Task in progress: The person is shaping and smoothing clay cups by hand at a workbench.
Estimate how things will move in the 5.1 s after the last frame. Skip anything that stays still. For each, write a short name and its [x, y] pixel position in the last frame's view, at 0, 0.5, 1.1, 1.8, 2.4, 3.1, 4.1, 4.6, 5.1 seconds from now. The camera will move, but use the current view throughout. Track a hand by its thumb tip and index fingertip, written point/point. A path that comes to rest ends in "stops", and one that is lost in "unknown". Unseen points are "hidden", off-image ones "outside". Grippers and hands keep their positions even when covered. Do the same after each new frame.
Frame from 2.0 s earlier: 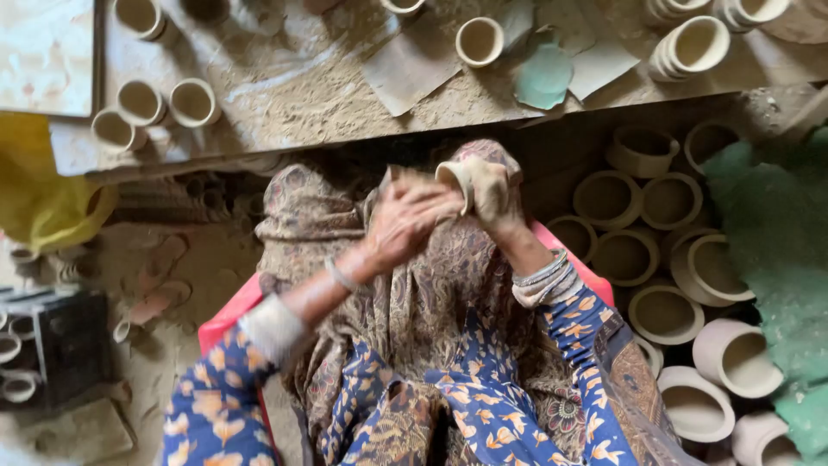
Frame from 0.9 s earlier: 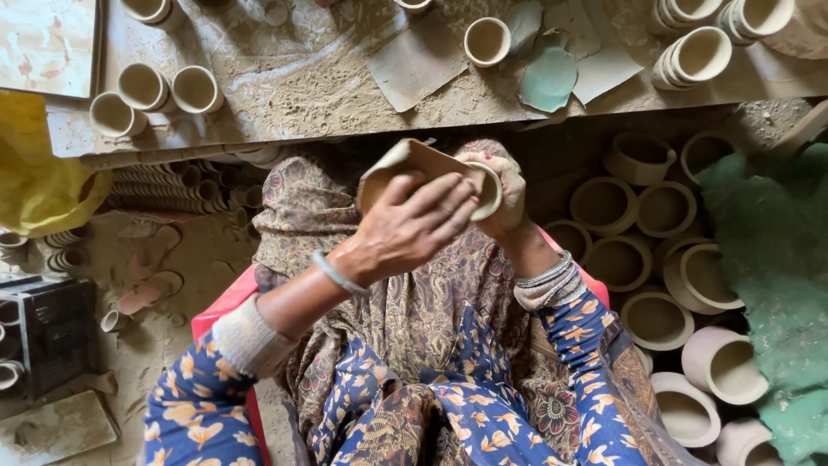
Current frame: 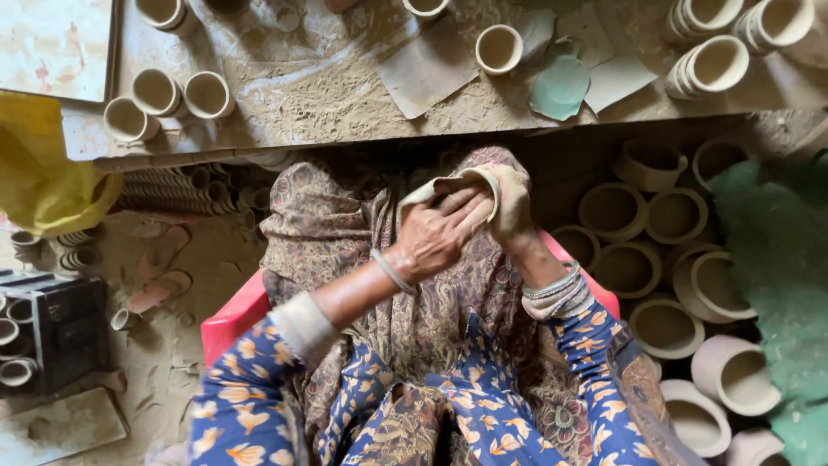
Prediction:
folded sandpaper sheet: [437, 193] [437, 169] [323, 134] [320, 127] [192, 179] [317, 179] [316, 176] [329, 210] [352, 202]
small clay cup: [483, 194] [488, 191] [448, 166] [345, 136] [315, 199] [327, 165] [361, 190] [392, 219] [382, 213]
left hand: [471, 223]/[491, 200] [454, 199]/[487, 189] [332, 165]/[342, 125] [295, 112]/[316, 91] [144, 179]/[161, 143] [282, 172]/[308, 154] [285, 181]/[311, 155] [385, 248]/[389, 227] [392, 234]/[410, 211]
right hand: [497, 167]/[469, 175] [500, 159]/[478, 171] [494, 120]/[453, 136] [377, 156]/[384, 98] [370, 144]/[330, 158] [380, 151]/[367, 117] [416, 188]/[396, 157] [431, 186]/[402, 187] [426, 178]/[403, 182]

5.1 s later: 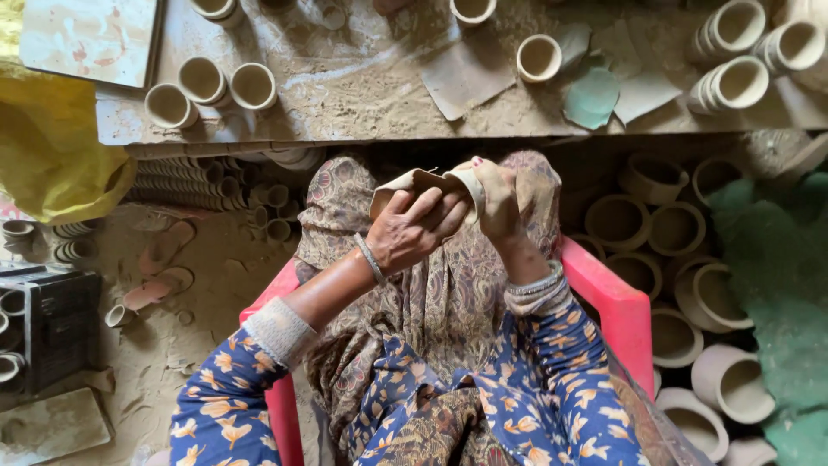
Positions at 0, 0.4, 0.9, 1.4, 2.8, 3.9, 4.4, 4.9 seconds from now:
folded sandpaper sheet: [409, 189] [428, 175] [301, 170] [225, 185] [226, 179] [218, 184] stops
small clay cup: [467, 195] [479, 178] [492, 179] [355, 120] [250, 80] stops
small clay cup: hidden hidden hidden hidden outside [452, 141] [464, 139] [448, 156]
left hand: [443, 223]/[468, 201] [466, 209]/[480, 190] [308, 169]/[301, 139] [221, 183]/[208, 162] [230, 178]/[216, 147] [217, 180]/[206, 152] stops
right hand: [493, 169]/[465, 171] [509, 151]/[475, 155] [526, 148]/[481, 150] [365, 104]/[359, 115] outside [460, 124]/[434, 113] [477, 134]/[439, 124] [462, 135]/[442, 132]

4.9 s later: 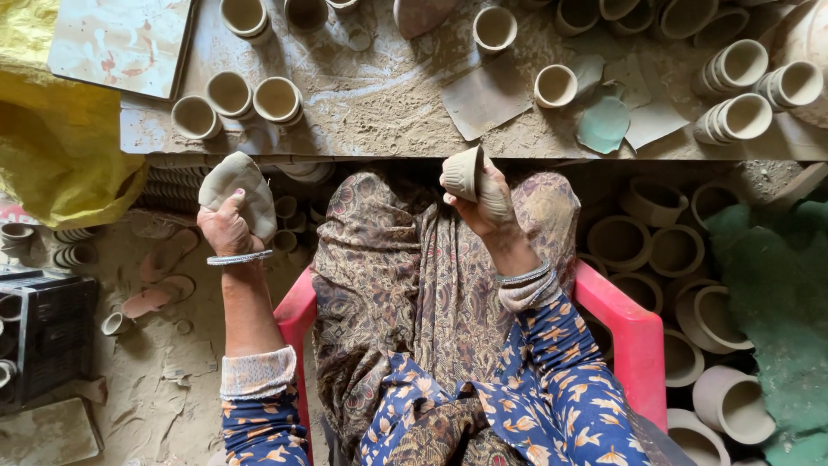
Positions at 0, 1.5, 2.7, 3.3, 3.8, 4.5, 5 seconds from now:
folded sandpaper sheet: [239, 194] [337, 201] [493, 225] [510, 189] [518, 194] [519, 209] [519, 186]
small clay cup: [466, 175] [490, 197] [537, 216] [536, 218] [537, 220] [548, 226] [543, 217]
left hand: [240, 191]/[234, 160] [341, 202]/[337, 161] [515, 252]/[542, 229] [533, 213]/[528, 178] [538, 213]/[536, 183] [535, 206]/[532, 198] [523, 199]/[529, 179]
right hand: [480, 155]/[461, 152] [492, 233]/[496, 173] [536, 194]/[525, 190] [552, 200]/[531, 200] [567, 192]/[535, 202] [575, 203]/[543, 203] [578, 189]/[540, 198]

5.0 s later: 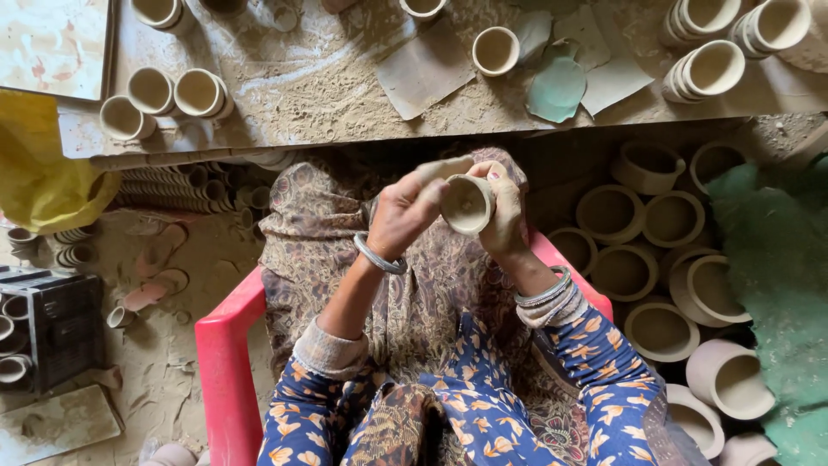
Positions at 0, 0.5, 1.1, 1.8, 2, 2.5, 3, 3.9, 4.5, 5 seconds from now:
folded sandpaper sheet: [437, 172] [447, 196] [407, 110] [369, 85] [368, 130] [379, 115] [388, 103] [366, 153] [370, 151] [395, 137]
small clay cup: [466, 203] [477, 197] [438, 147] [406, 130] [406, 132] [408, 138] [409, 144] hidden hidden hidden
left hand: [441, 186]/[449, 163] [466, 252]/[502, 206] [428, 126]/[432, 92] [381, 67]/[383, 45] [446, 150]/[434, 106] [432, 131]/[433, 101] [398, 116]/[402, 83] [424, 148]/[444, 122] [433, 134]/[439, 100] [415, 122]/[426, 84]
right hand: [498, 170]/[463, 182] [468, 174]/[437, 164] [440, 131]/[438, 126] [398, 120]/[398, 129] [412, 162]/[397, 144] [393, 167]/[399, 123] [406, 140]/[416, 130] [413, 173]/[394, 153] [418, 148]/[421, 139] [406, 154]/[410, 138]

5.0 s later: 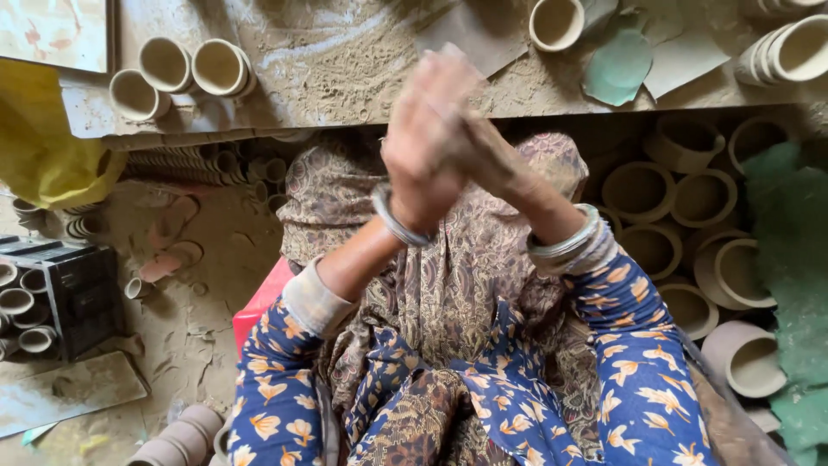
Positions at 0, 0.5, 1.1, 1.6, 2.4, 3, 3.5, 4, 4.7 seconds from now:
folded sandpaper sheet: [418, 121] [430, 106] [480, 142] [452, 104] [471, 177] [476, 200] [487, 168] [499, 171] [494, 163]
small clay cup: hidden [457, 158] [468, 170] [476, 179] [508, 171] [512, 182] [523, 152] [507, 149] [506, 149]
left hand: [449, 113]/[465, 67] [422, 80]/[445, 73] [547, 206]/[583, 168] [443, 51]/[464, 46] [498, 204]/[518, 181] [506, 200]/[515, 167] [502, 186]/[527, 176] [511, 188]/[517, 156] [507, 178]/[520, 150]
right hand: [430, 140]/[434, 121] [485, 124]/[448, 128] [392, 133]/[329, 113] [487, 154]/[471, 152] [524, 156]/[503, 134] [537, 153]/[492, 160] [532, 133]/[506, 126] [512, 122]/[502, 107] [529, 125]/[496, 128]

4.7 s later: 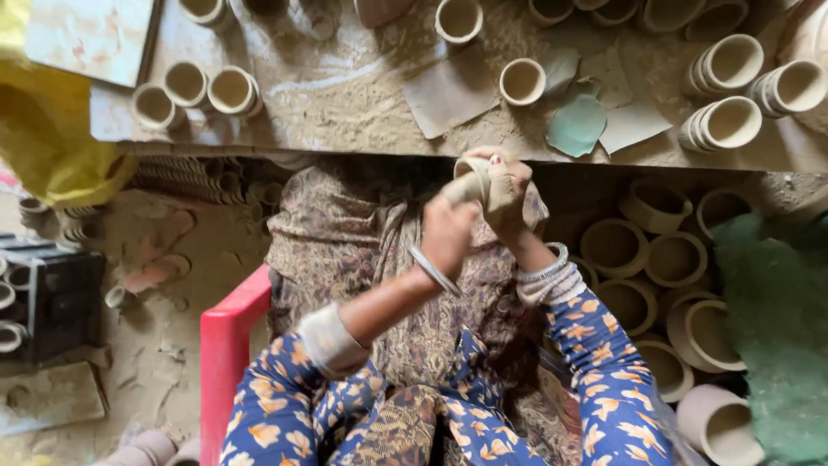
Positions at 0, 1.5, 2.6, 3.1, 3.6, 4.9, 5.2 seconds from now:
folded sandpaper sheet: [466, 190] [440, 161] [436, 191] [409, 175] [401, 176] [165, 271] [164, 271]
small clay cup: [476, 179] [488, 181] [460, 155] [479, 158] [460, 161] [259, 203] [264, 206]
left hand: [477, 204]/[489, 181] [479, 221]/[495, 207] [418, 171]/[433, 157] [399, 173]/[413, 148] [391, 171]/[406, 141] [134, 280]/[138, 255] [134, 278]/[137, 252]
right hand: [494, 159]/[468, 160] [508, 162]/[469, 175] [491, 147]/[466, 141] [508, 147]/[476, 136] [492, 158]/[469, 140] [276, 180]/[260, 184] [272, 179]/[258, 188]

